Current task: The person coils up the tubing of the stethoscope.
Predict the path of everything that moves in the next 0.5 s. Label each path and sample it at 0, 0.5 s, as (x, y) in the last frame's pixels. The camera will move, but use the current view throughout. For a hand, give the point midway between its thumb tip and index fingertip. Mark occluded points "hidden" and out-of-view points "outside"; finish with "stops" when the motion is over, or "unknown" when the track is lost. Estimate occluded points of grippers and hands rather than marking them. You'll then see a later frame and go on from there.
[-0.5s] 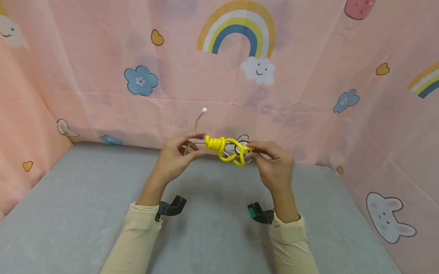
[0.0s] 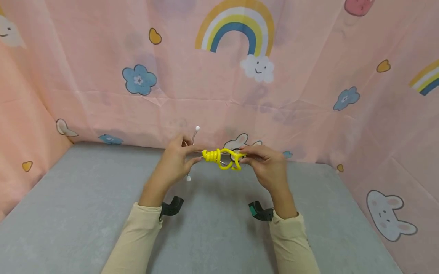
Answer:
stethoscope with yellow tubing: (218, 158) (215, 177)
left hand: (209, 156) (206, 174)
right hand: (246, 157) (239, 172)

